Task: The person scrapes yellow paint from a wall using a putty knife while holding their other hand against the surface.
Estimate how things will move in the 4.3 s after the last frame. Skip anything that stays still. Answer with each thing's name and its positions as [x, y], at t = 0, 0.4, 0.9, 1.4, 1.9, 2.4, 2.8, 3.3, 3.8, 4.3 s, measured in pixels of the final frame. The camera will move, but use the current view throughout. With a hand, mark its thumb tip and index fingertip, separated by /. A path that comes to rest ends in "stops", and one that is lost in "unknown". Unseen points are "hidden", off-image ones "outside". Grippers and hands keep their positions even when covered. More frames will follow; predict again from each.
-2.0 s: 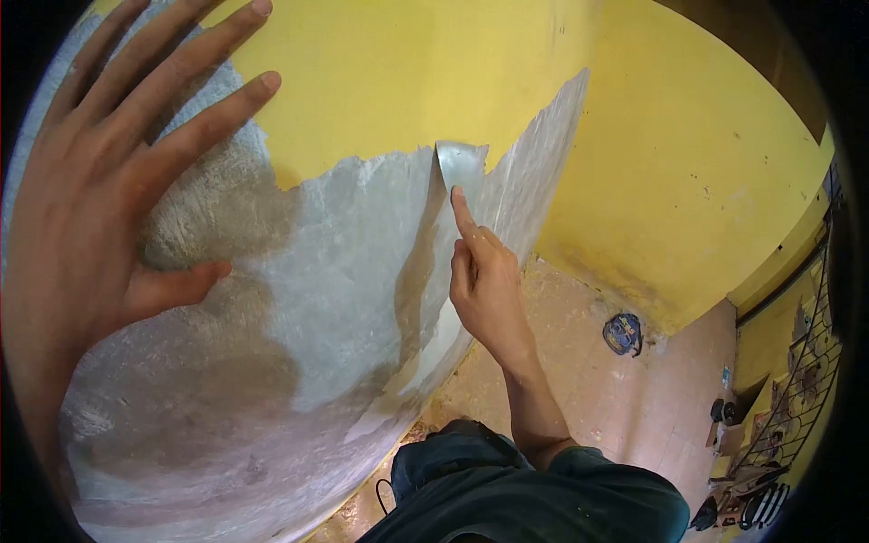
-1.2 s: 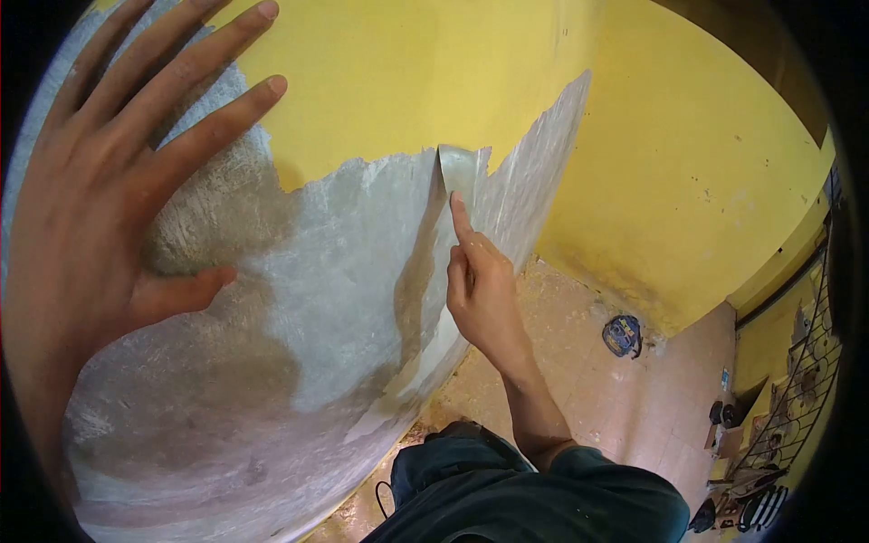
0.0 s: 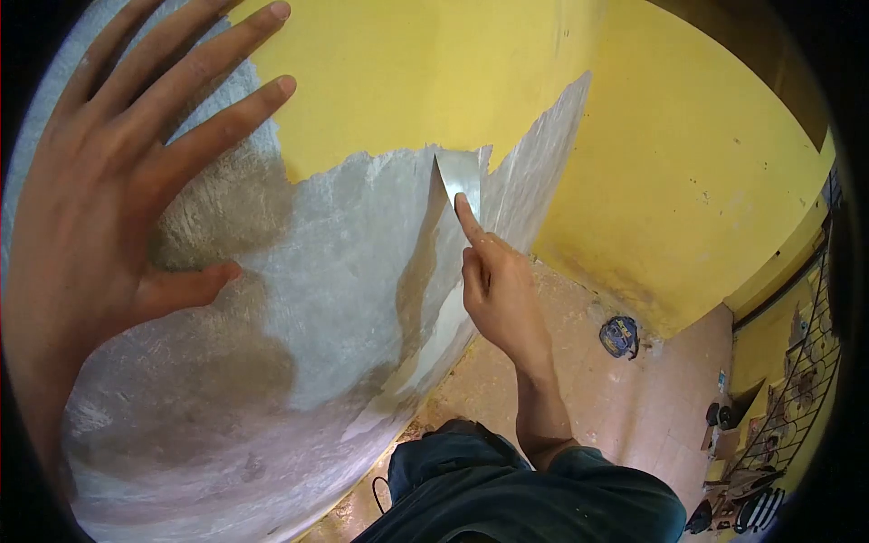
metal putty knife: [460, 182] [459, 184] [460, 187] [462, 180] [461, 178] [463, 170] [463, 166] [442, 202] [305, 254] [297, 266]
left hand: [202, 261]/[251, 95] [222, 256]/[253, 96] unknown
right hand: [469, 264]/[464, 197] [466, 266]/[461, 198] [466, 268]/[461, 203] [464, 262]/[462, 197] [464, 260]/[462, 194] [461, 253]/[463, 187] [461, 251]/[464, 181] [450, 287]/[445, 219] [360, 347]/[312, 281] [359, 353]/[302, 284]

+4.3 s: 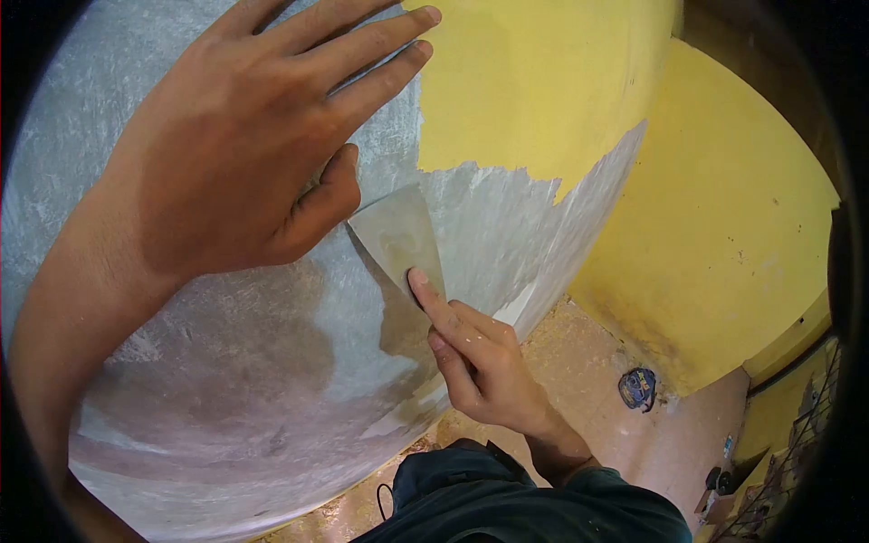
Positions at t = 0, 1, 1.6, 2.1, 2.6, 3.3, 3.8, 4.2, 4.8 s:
metal putty knife: [405, 247] [411, 237] [412, 238] [412, 222] [414, 207] [413, 210] [411, 227] [409, 218] [467, 204]
left hand: [357, 137]/[389, 46] [308, 148]/[400, 48] [312, 156]/[390, 59] [306, 149]/[397, 47] [306, 156]/[404, 44] [306, 163]/[400, 51] [308, 162]/[396, 49] [358, 163]/[380, 52] [356, 159]/[372, 51]
right hand: [438, 338]/[414, 261] [443, 335]/[420, 263] [448, 329]/[422, 256] [447, 324]/[419, 257] [443, 315]/[422, 235] [448, 319]/[418, 239] [445, 328]/[416, 251] [445, 317]/[421, 236] [479, 310]/[466, 227]

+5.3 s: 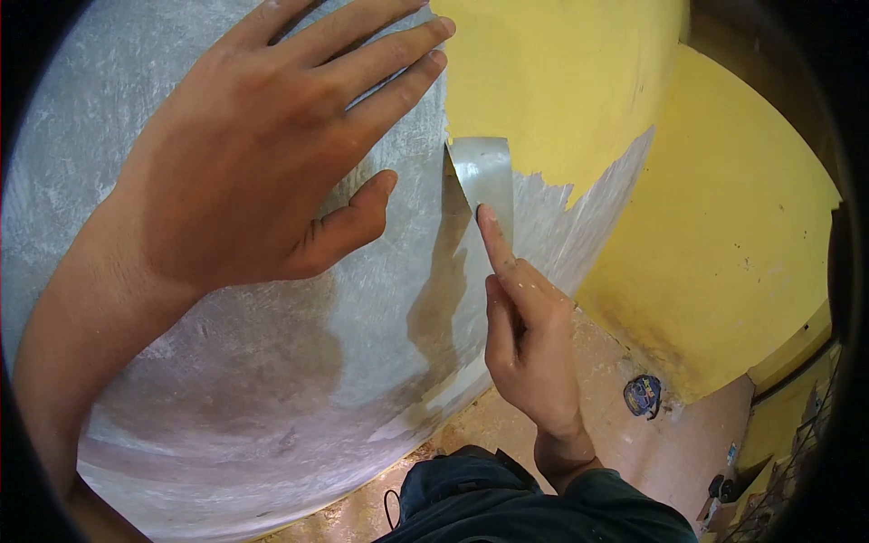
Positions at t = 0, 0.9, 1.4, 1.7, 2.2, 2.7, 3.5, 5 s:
metal putty knife: [486, 186] [483, 192] [492, 157] [497, 150] [498, 146] [497, 140] [502, 123] [503, 70]
left hand: [382, 165]/[403, 54] [386, 170]/[404, 55] [385, 171]/[402, 56] [384, 159]/[400, 46] [383, 146]/[390, 34] [332, 145]/[414, 17] [329, 141]/[408, 16] [333, 157]/[377, 50]
right hand: [496, 297]/[481, 212] [493, 292]/[484, 209] [497, 273]/[489, 184] [498, 276]/[496, 175] [510, 264]/[495, 171] [501, 272]/[496, 164] [512, 247]/[493, 144] [516, 209]/[499, 85]

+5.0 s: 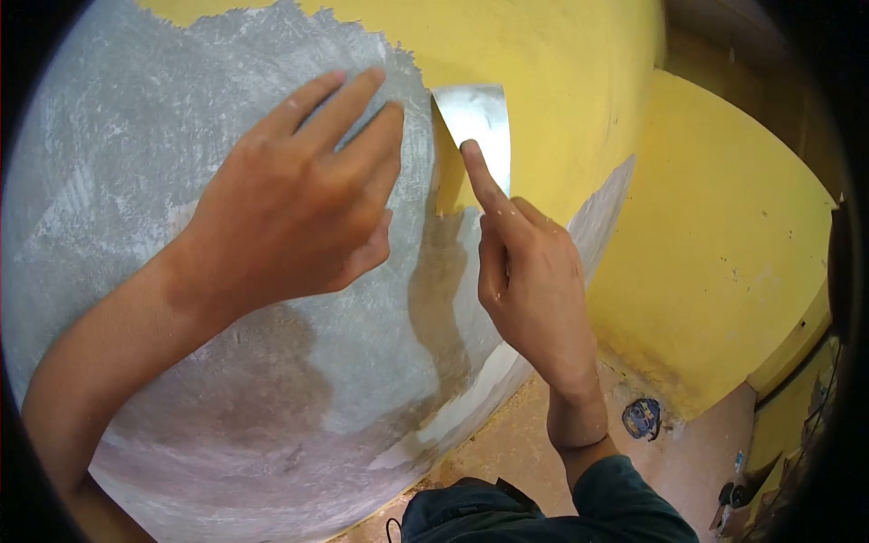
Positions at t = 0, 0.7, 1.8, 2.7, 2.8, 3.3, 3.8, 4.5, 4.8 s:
metal putty knife: [478, 132] [479, 135] [478, 107] [477, 123] [475, 107] [469, 97] [465, 89] [458, 73] [453, 57]
left hand: [352, 202]/[385, 121] [348, 212]/[372, 146] [348, 214]/[372, 146] [336, 217]/[356, 150] [330, 217]/[353, 152] [334, 218]/[358, 150] [339, 219]/[353, 153] [336, 222]/[352, 158] [332, 225]/[348, 160]
right hand: [492, 240]/[475, 145] [499, 237]/[474, 145] [510, 213]/[475, 120] [505, 228]/[472, 133] [499, 211]/[464, 119] [504, 202]/[463, 110] [510, 197]/[463, 103] [488, 188]/[449, 92] [491, 179]/[450, 81]

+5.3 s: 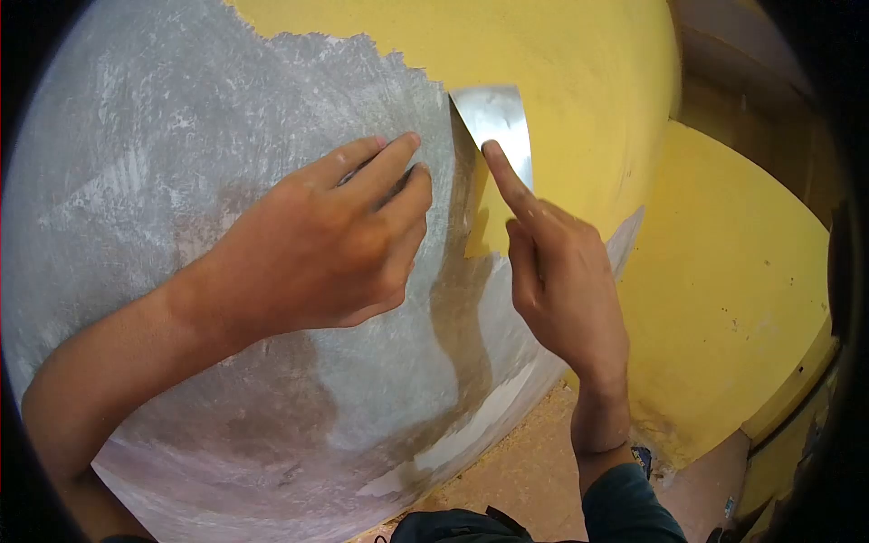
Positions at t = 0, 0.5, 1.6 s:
metal putty knife: [497, 132] [497, 152] [559, 177]
left hand: [371, 254]/[391, 198] [372, 257]/[392, 203] [347, 242]/[391, 170]
right hand: [514, 236]/[488, 144] [514, 257]/[491, 164] [555, 287]/[557, 198]

